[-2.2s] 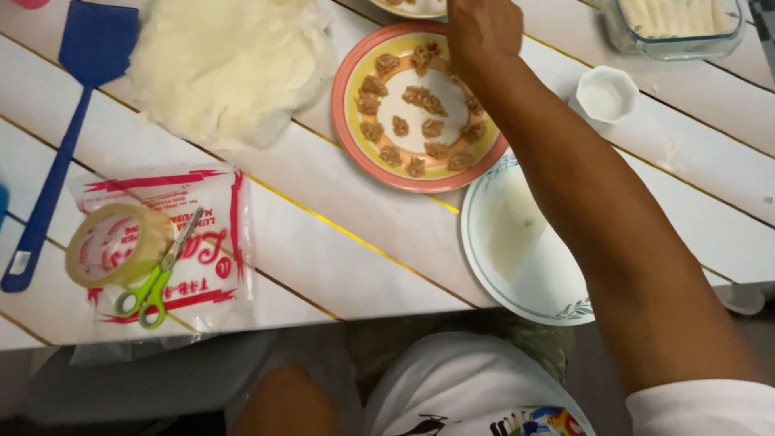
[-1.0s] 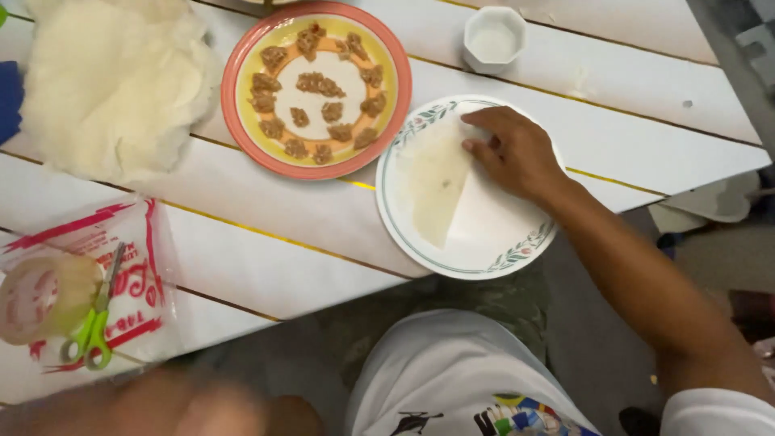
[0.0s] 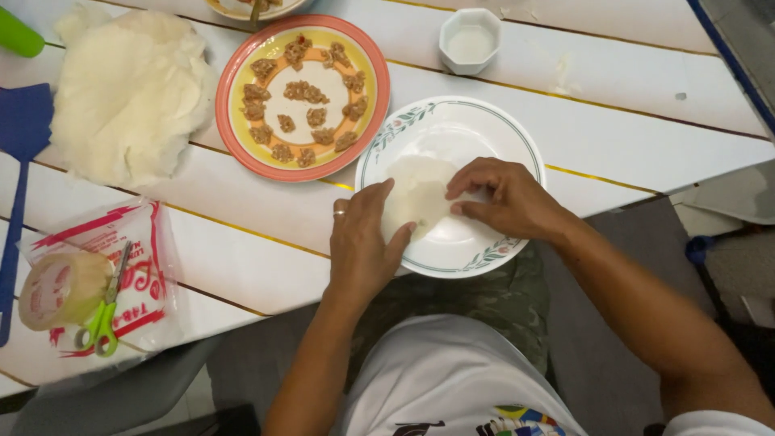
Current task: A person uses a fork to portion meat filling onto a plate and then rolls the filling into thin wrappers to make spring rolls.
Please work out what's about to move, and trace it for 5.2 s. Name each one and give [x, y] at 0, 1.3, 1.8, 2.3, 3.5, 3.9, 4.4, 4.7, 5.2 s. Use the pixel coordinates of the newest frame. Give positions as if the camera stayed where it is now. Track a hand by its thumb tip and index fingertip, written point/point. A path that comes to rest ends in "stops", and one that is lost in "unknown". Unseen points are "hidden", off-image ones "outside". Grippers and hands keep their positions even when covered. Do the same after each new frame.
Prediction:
thin round spring roll wrapper: [420, 197] [425, 197] [425, 198] [422, 199] [422, 193] [422, 193] [430, 193] [426, 182] [433, 174]
left hand: [408, 224]/[389, 178] [414, 248]/[421, 250] [415, 264]/[405, 239] [392, 260]/[378, 238] [408, 271]/[398, 236] [409, 271]/[397, 236] [414, 259]/[397, 219] [413, 236]/[402, 205] [394, 181]/[401, 180]
right hand: [457, 208]/[450, 196] [449, 206]/[447, 189] [460, 191]/[454, 172] [421, 167]/[422, 139] [470, 182]/[464, 155] [469, 198]/[461, 181] [469, 215]/[460, 208] [462, 195]/[460, 192] [451, 196]/[457, 177]

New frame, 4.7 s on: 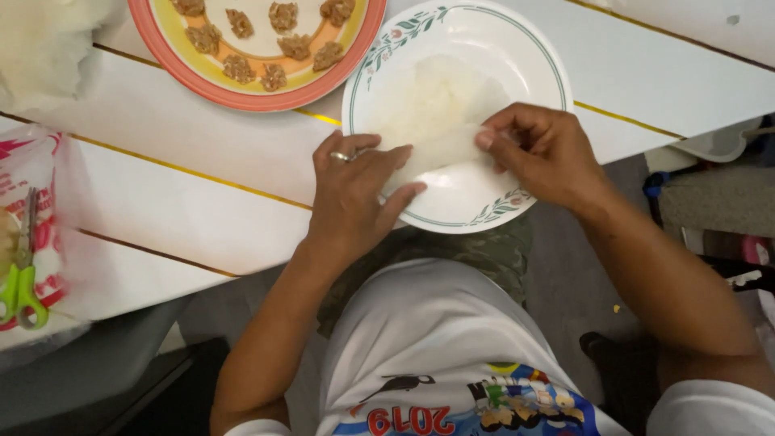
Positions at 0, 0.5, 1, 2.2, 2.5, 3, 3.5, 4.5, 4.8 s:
thin round spring roll wrapper: [436, 119] [447, 108] [451, 107] [440, 121] [445, 126] stops
small portion of meat filling: [338, 10] [338, 10] [338, 10] [338, 10] [338, 10] [338, 10] [338, 10] [341, 17] [403, 80]
left hand: [422, 189]/[410, 150] [410, 120]/[417, 119] [413, 123]/[428, 117] [427, 246]/[415, 197] [425, 246]/[413, 195] [422, 240]/[407, 189] [407, 241]/[381, 198] [406, 232]/[384, 192] [412, 225]/[393, 189]
right hand: [486, 140]/[483, 135] [472, 140]/[480, 115] [462, 147]/[470, 121] [532, 147]/[498, 130] [505, 163]/[501, 141] [478, 134]/[474, 115] [360, 21]/[341, 2] [340, 11]/[331, 16] [402, 77]/[393, 74]

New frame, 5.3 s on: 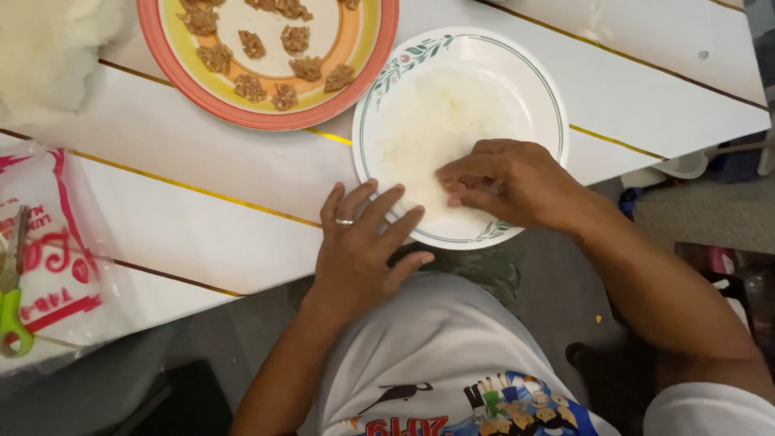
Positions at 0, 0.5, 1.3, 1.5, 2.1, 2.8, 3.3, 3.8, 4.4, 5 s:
left hand: [432, 257]/[421, 210] [439, 208]/[436, 173] [453, 190]/[454, 185] [451, 190]/[451, 187] [447, 195]/[449, 178] [449, 189]/[450, 183] [451, 186]/[452, 182] [450, 196]/[453, 181] [448, 187]/[451, 182] [442, 185]/[448, 179]
right hand: [450, 199]/[439, 175] [461, 192]/[460, 179] [472, 194]/[468, 188] [475, 195]/[474, 186] [464, 191]/[461, 182] [479, 189]/[475, 180] [471, 188]/[468, 184] [486, 192]/[479, 180] [474, 187]/[471, 182] [475, 189]/[471, 183]

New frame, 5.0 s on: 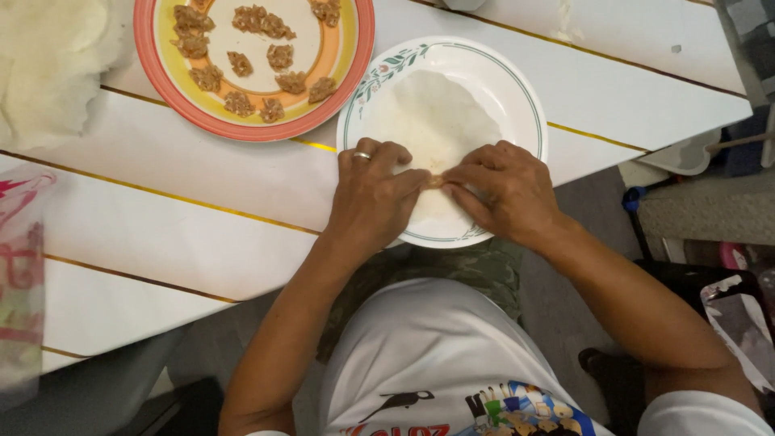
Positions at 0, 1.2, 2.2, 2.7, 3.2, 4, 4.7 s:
left hand: [421, 184]/[427, 178] [421, 191]/[423, 182] [423, 191]/[423, 184] [412, 190]/[418, 169] [387, 175]/[404, 161] [400, 186]/[409, 171] [414, 223]/[415, 192]
right hand: [453, 186]/[448, 181] [445, 186]/[443, 181] [446, 189]/[443, 180] [464, 188]/[458, 164] [478, 180]/[467, 167] [472, 209]/[470, 167] [475, 195]/[471, 173]

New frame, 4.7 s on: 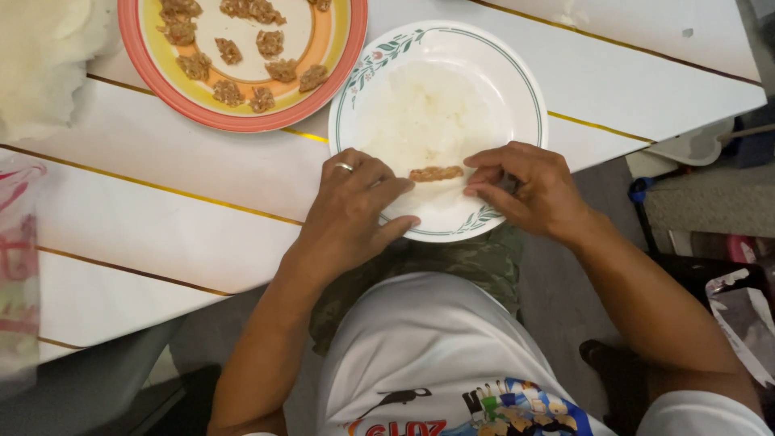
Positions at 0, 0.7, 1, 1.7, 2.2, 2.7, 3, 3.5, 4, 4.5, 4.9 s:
thin round spring roll wrapper: [432, 131] [434, 123] [434, 122] [432, 120] [433, 121] [434, 122] [435, 122] [434, 121] [423, 120] stops
left hand: [407, 218]/[408, 187] [405, 179]/[412, 172] [406, 160]/[413, 140] [434, 171]/[432, 165] [433, 174]/[429, 173] [433, 179]/[440, 171] [429, 178]/[440, 171] [435, 174]/[445, 170] [432, 175]/[440, 172] [428, 172]/[438, 173] [425, 173]/[436, 175]
right hand: [470, 189]/[466, 167] [480, 180]/[472, 168] [483, 175]/[476, 167] [444, 174]/[441, 165] [457, 177]/[454, 168] [487, 173]/[489, 127] [490, 172]/[485, 166] [487, 167]/[493, 141] [477, 133]/[483, 86] [470, 123]/[467, 96] [468, 171]/[476, 105]

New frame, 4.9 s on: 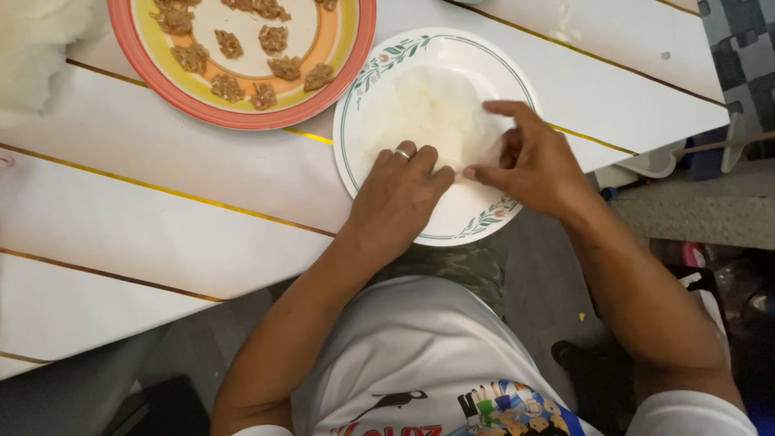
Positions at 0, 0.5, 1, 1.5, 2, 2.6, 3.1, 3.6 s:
thin round spring roll wrapper: [430, 124] [422, 123] [414, 125] [415, 126] [415, 125] [423, 124] stops
left hand: [435, 177]/[444, 179] [433, 177]/[444, 179] [426, 177]/[445, 179] [423, 177]/[433, 171] [426, 177]/[434, 172] [431, 174]/[433, 175] [432, 176]/[433, 179] [426, 188]/[432, 168]
right hand: [476, 177]/[485, 112] [468, 179]/[476, 123] [454, 190]/[481, 131] [471, 190]/[450, 175] [461, 174]/[448, 157] [452, 135]/[451, 119] [454, 131]/[443, 105] [445, 188]/[439, 172]

